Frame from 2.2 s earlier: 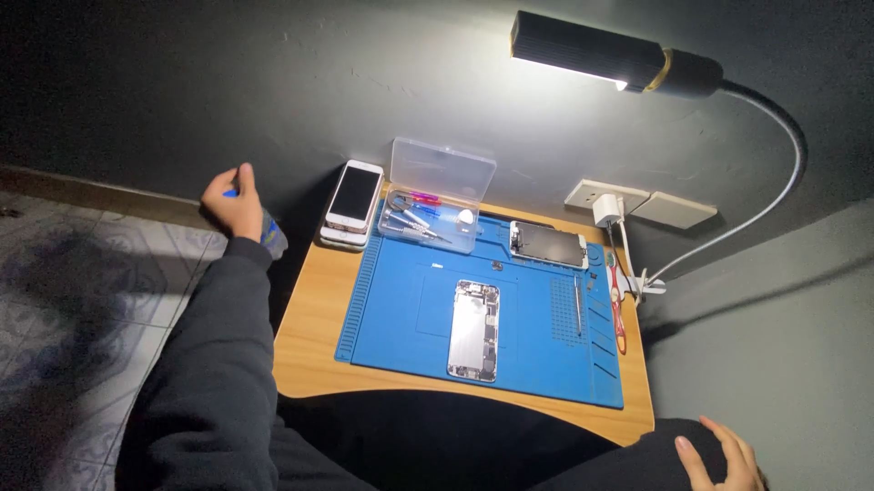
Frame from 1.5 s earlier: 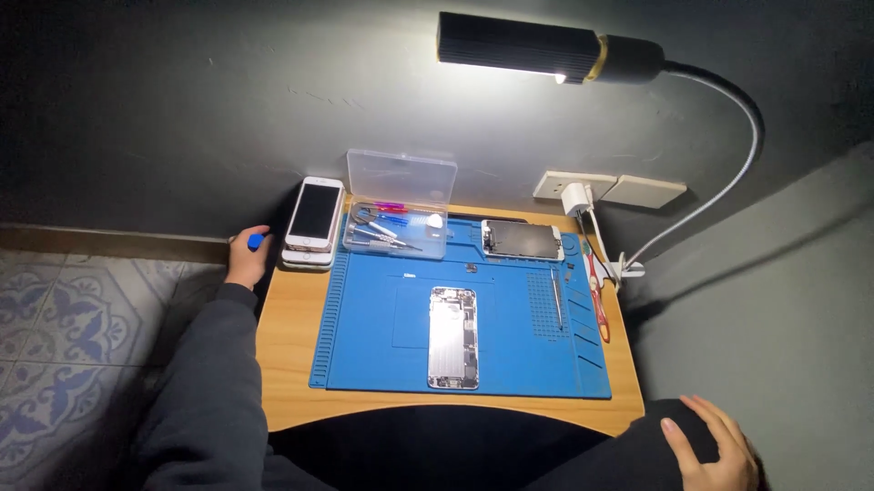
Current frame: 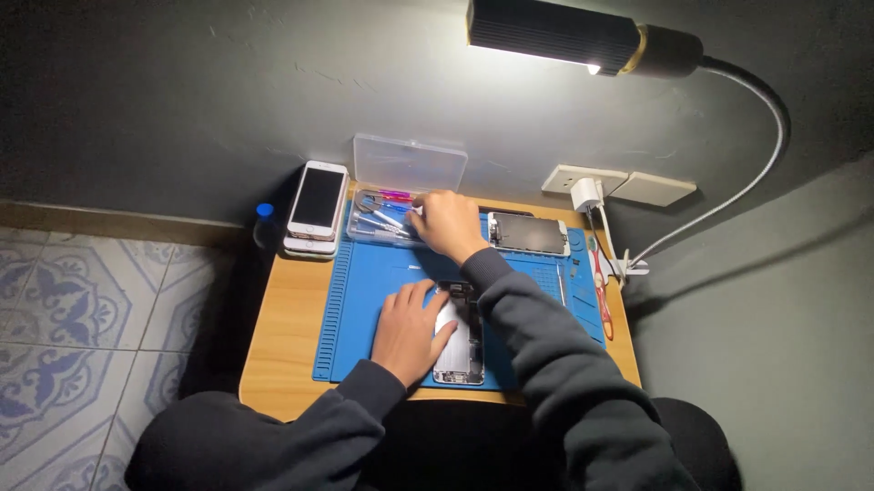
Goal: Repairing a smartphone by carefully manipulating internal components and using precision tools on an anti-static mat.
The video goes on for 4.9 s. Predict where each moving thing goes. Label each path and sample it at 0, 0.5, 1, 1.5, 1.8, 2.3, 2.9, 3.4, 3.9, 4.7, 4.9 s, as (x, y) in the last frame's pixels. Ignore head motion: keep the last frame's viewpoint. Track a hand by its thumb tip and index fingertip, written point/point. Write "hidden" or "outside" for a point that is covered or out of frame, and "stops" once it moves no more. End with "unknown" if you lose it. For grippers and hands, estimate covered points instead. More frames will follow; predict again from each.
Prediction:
small blue-handled screwdriver: (399, 206) (444, 218) (503, 293) (498, 294) (499, 288) (453, 271) (450, 275) stops
right hand: (414, 217)/(417, 211) (463, 227)/(462, 214) (514, 295)/(516, 289) (504, 298)/(506, 291) (499, 300)/(507, 282) (453, 282)/(462, 264) (452, 281)/(460, 268) (450, 284)/(458, 269) (444, 280)/(446, 279) (454, 271)/(450, 260) (453, 274)/(448, 263)

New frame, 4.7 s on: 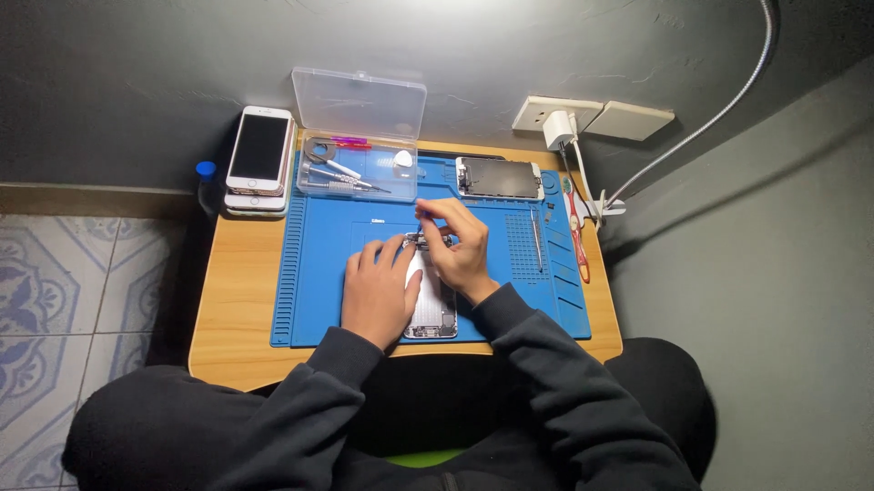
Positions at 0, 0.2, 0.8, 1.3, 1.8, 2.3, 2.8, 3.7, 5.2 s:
small blue-handled screwdriver: (419, 225) (418, 228) (415, 228) (416, 226) (417, 226) (421, 224) (430, 221) (465, 189) (359, 156)
metal tweezers: (535, 240) (535, 240) (535, 240) (535, 240) (535, 240) (535, 240) (535, 240) (535, 240) (536, 222)
left hand: (418, 272)/(412, 249) (418, 272)/(412, 249) (417, 273)/(412, 251) (417, 273)/(412, 250) (416, 272)/(412, 250) (418, 272)/(412, 249) (413, 259)/(406, 248) (416, 258)/(417, 256) (433, 271)/(435, 266)
right hand: (420, 217)/(415, 204) (420, 219)/(413, 207) (417, 223)/(411, 212) (418, 221)/(409, 208) (418, 224)/(411, 209) (423, 220)/(419, 201) (429, 216)/(438, 195) (448, 179)/(461, 177) (528, 225)/(535, 222)

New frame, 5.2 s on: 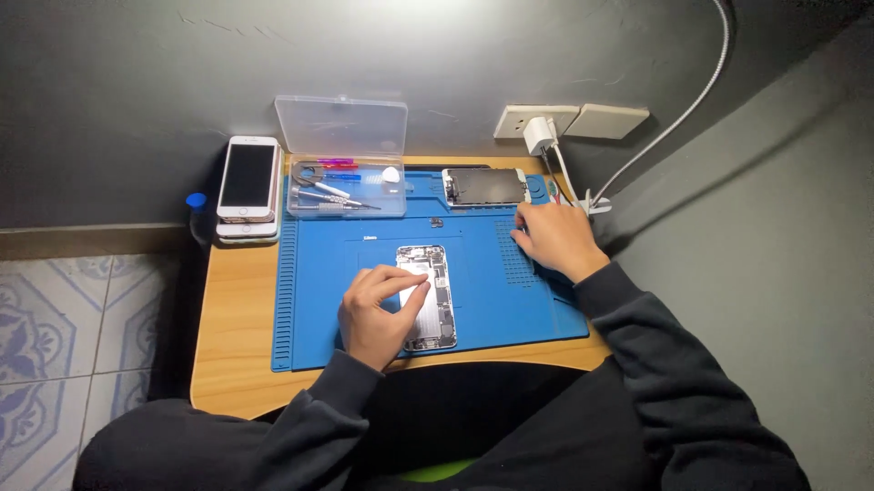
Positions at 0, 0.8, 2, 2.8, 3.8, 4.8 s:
metal tweezers: (523, 228) (523, 269) (502, 269) (497, 267) (496, 271) (488, 255)
left hand: (426, 284)/(428, 279) (445, 294)/(442, 290) (447, 300)/(445, 298) (447, 299)/(447, 304) (448, 301)/(443, 302) (429, 299)/(415, 280)
right hand: (517, 230)/(523, 227) (508, 256)/(503, 242) (467, 275)/(463, 284) (460, 272)/(459, 290) (459, 277)/(457, 293) (450, 254)/(447, 262)

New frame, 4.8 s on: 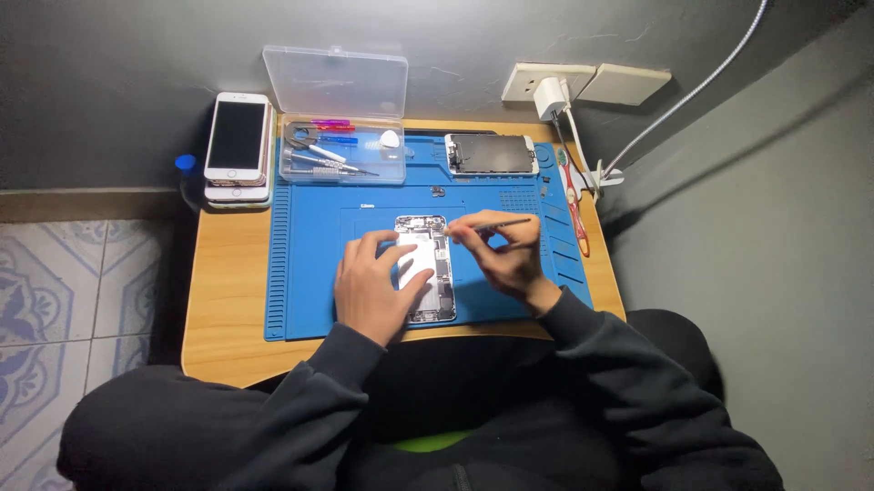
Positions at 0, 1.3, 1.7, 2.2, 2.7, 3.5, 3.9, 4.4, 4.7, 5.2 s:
metal tweezers: (490, 225) (419, 178) (456, 221) (445, 229) (443, 235) (446, 224) (448, 227) (448, 226) (450, 226) (444, 232)
right hand: (450, 225)/(446, 233) (390, 177)/(390, 178) (431, 220)/(434, 218) (422, 225)/(423, 223) (421, 228)/(419, 229) (422, 223)/(423, 221) stops

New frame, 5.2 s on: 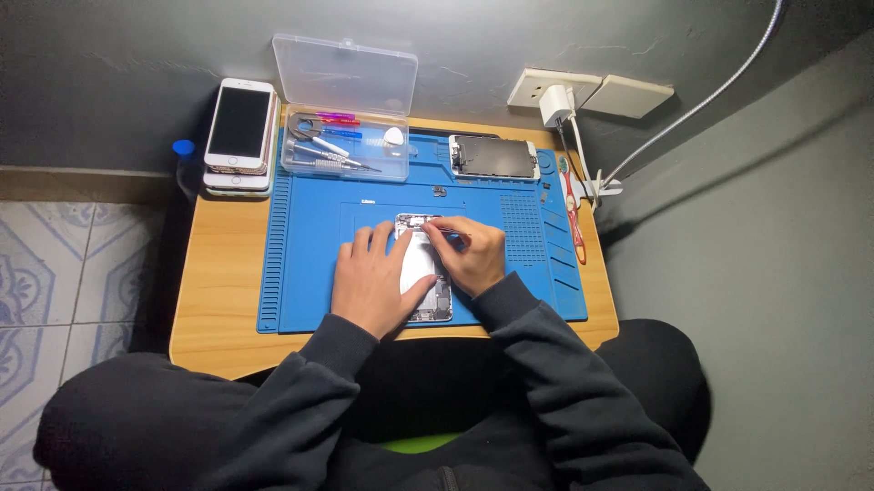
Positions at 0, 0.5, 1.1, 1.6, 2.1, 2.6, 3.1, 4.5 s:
metal tweezers: (445, 233) (435, 251) (436, 250) (437, 252) stops
right hand: (428, 225)/(429, 226) (420, 237)/(421, 242) stops

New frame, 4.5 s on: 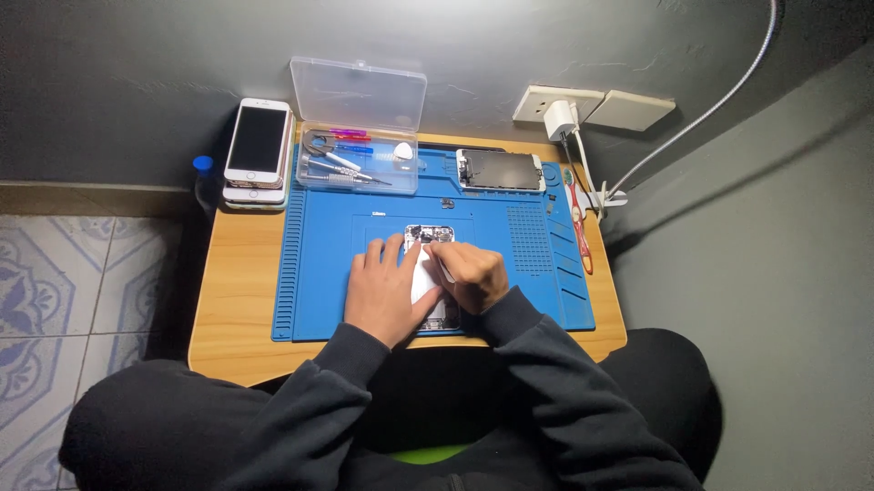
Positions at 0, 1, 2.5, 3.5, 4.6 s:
metal tweezers: (442, 269) (437, 291) stops
left hand: (435, 291)/(416, 248) (401, 237)/(405, 241) stops
right hand: (427, 249)/(427, 252) (418, 266)/(420, 266) (422, 263)/(422, 262) stops

